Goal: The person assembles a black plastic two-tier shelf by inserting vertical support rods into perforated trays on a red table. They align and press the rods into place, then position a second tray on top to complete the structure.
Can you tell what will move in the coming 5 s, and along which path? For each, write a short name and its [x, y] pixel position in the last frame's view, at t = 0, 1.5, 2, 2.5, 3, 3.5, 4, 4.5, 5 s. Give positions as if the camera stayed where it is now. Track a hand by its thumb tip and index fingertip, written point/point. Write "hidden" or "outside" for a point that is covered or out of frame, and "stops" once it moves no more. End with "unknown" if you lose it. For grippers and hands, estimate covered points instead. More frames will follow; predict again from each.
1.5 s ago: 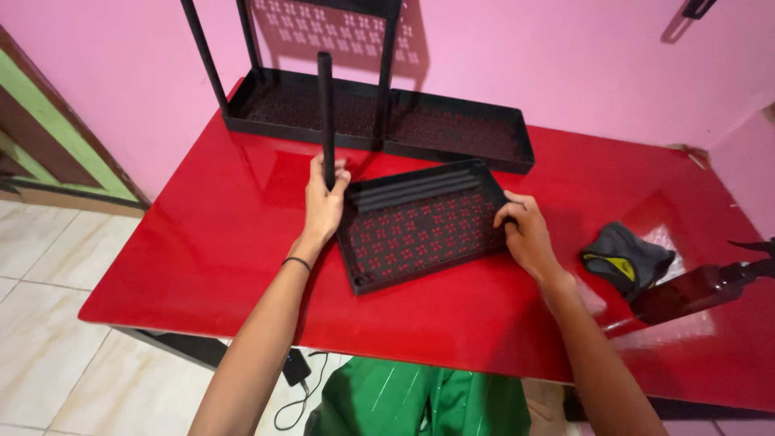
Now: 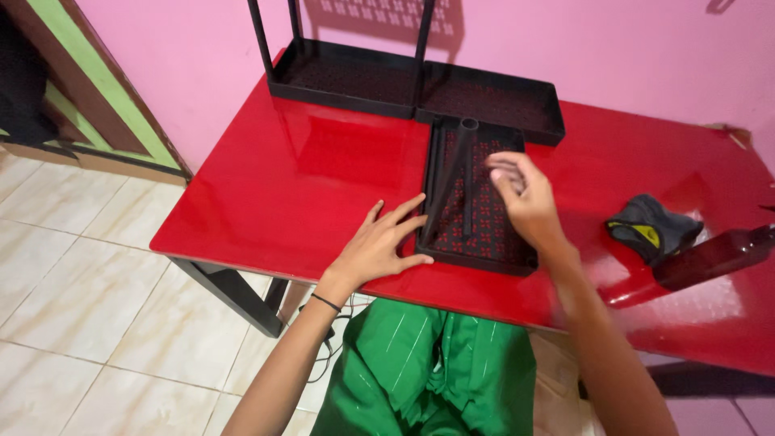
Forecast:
left hand: [430, 265]/[424, 220] [429, 254]/[427, 206] [431, 255]/[428, 223] [429, 256]/[433, 216] [433, 256]/[430, 210] [429, 256]/[436, 222] [433, 256]/[434, 229] [439, 261]/[442, 193] [439, 266]/[446, 196]
right hand: [496, 175]/[494, 161] [413, 197]/[427, 227] [415, 205]/[436, 226] [418, 201]/[423, 231] [423, 205]/[419, 220] [419, 198]/[425, 230] [428, 206]/[429, 223] [427, 199]/[432, 224] [416, 209]/[437, 227]

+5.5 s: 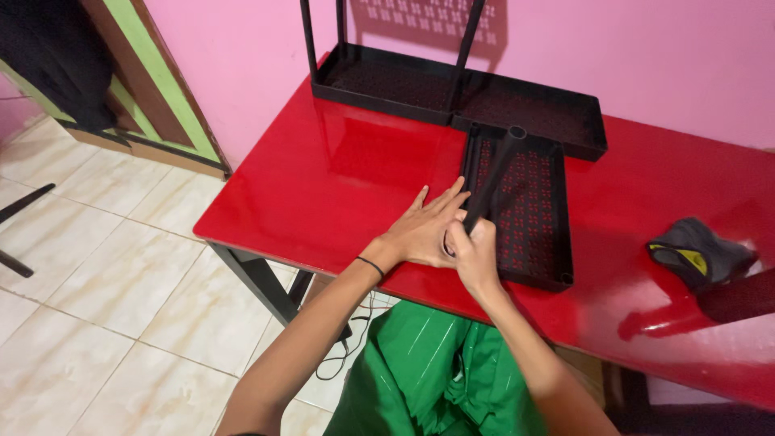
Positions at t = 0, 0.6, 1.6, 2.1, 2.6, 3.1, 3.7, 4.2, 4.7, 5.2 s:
left hand: [459, 270]/[464, 194] [463, 272]/[467, 195] [461, 273]/[469, 197] [452, 270]/[469, 209] [463, 275]/[467, 197] [459, 274]/[468, 211] [462, 275]/[473, 203] [459, 268]/[472, 200] [463, 278]/[475, 201] [461, 274]/[466, 199]
right hand: [450, 217]/[451, 238] [439, 222]/[459, 245] [439, 218]/[459, 242] [443, 212]/[455, 242] [437, 225]/[462, 246] [448, 210]/[451, 241] [439, 218]/[464, 242] [451, 212]/[452, 240] [443, 220]/[466, 240] [452, 218]/[453, 248]

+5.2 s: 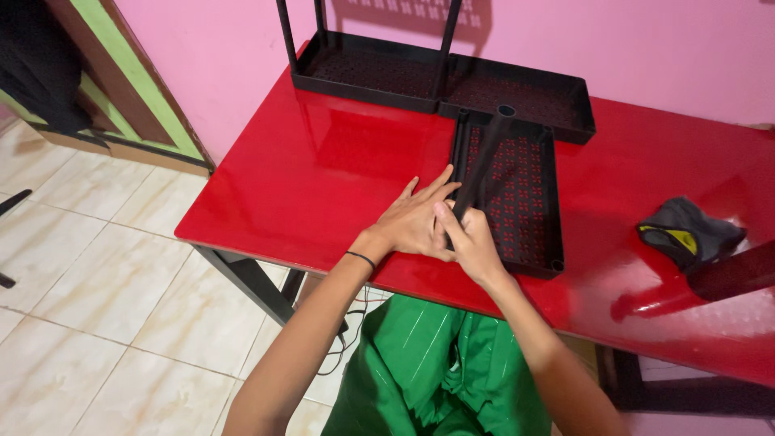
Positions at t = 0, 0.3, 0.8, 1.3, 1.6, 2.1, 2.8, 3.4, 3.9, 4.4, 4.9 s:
left hand: [451, 262]/[454, 185] [447, 266]/[466, 205] [449, 264]/[459, 193] [446, 264]/[460, 207] [451, 264]/[460, 186] [447, 263]/[455, 185] [450, 267]/[459, 186] [444, 261]/[461, 206] [449, 266]/[459, 191] [444, 258]/[456, 188] [444, 264]/[455, 184]
right hand: [440, 205]/[442, 236] [428, 203]/[448, 234] [433, 205]/[440, 229] [434, 199]/[441, 232] [426, 209]/[449, 225] [439, 208]/[442, 229] [427, 208]/[453, 230] [431, 193]/[445, 229] [430, 201]/[449, 231] [423, 206]/[447, 232] [420, 217]/[452, 237]

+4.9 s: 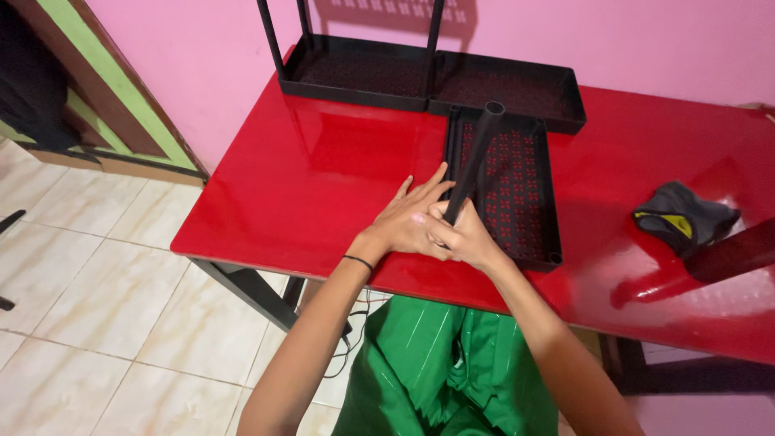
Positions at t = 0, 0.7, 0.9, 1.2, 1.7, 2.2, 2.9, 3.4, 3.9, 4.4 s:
right hand: [418, 215]/[451, 233] [418, 202]/[448, 229] [418, 200]/[435, 229] [416, 210]/[445, 225] [430, 202]/[437, 228] [424, 201]/[449, 228] [416, 210]/[446, 228] [422, 208]/[443, 229] [416, 204]/[428, 224] [414, 205]/[436, 226]

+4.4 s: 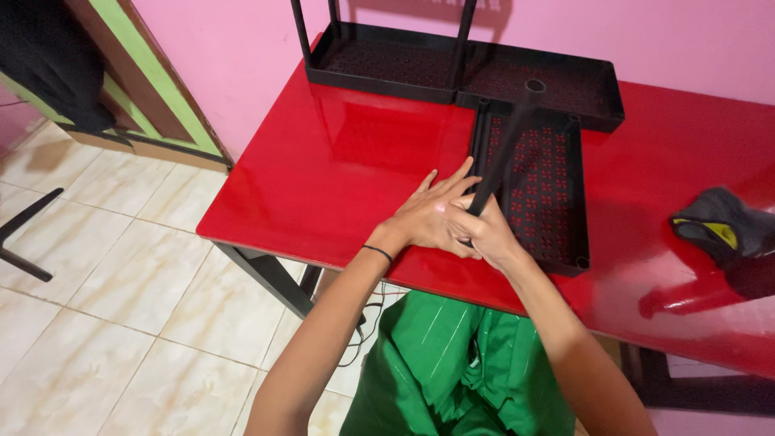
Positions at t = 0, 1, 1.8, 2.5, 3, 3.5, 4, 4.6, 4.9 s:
right hand: [442, 205]/[464, 228] [446, 197]/[468, 227] [454, 200]/[467, 230] [460, 202]/[464, 207] [453, 200]/[467, 228] [452, 198]/[471, 227] [453, 198]/[471, 223] [452, 196]/[473, 216] [454, 201]/[468, 229]

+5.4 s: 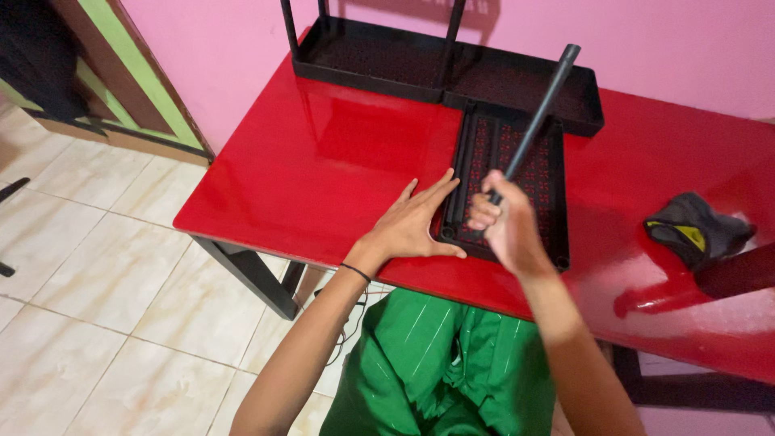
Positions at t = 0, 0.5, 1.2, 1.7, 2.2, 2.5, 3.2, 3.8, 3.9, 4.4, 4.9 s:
black perforated plastic tray: [509, 188] [506, 186] [504, 182] [511, 179] [513, 185] [512, 204] [540, 182] [575, 132] [578, 129] [580, 75] [574, 85]
black plastic support rod: [530, 136] [525, 179] [502, 157] stops
black perforated plastic tray: [523, 87] [523, 87] [523, 87] [523, 87] [523, 87] [523, 87] [523, 87] [523, 87] [523, 87] [507, 77] [515, 87]
left hand: [463, 261]/[454, 175] [459, 263]/[450, 176] [457, 258]/[448, 174] [464, 256]/[456, 175] [455, 251]/[459, 174] [420, 230]/[433, 160] [425, 167]/[417, 133] [463, 118]/[468, 73] [455, 123]/[462, 81] [463, 126]/[465, 95] [465, 106]/[474, 99]
right hand: [497, 175]/[491, 191] [511, 197]/[520, 224] [502, 404]/[497, 416] [621, 269]/[611, 255] [553, 240]/[538, 237] [516, 285]/[509, 259] [557, 236]/[557, 222] [576, 179]/[581, 165] [578, 175]/[584, 159] [574, 123]/[578, 109] [567, 130]/[570, 117]

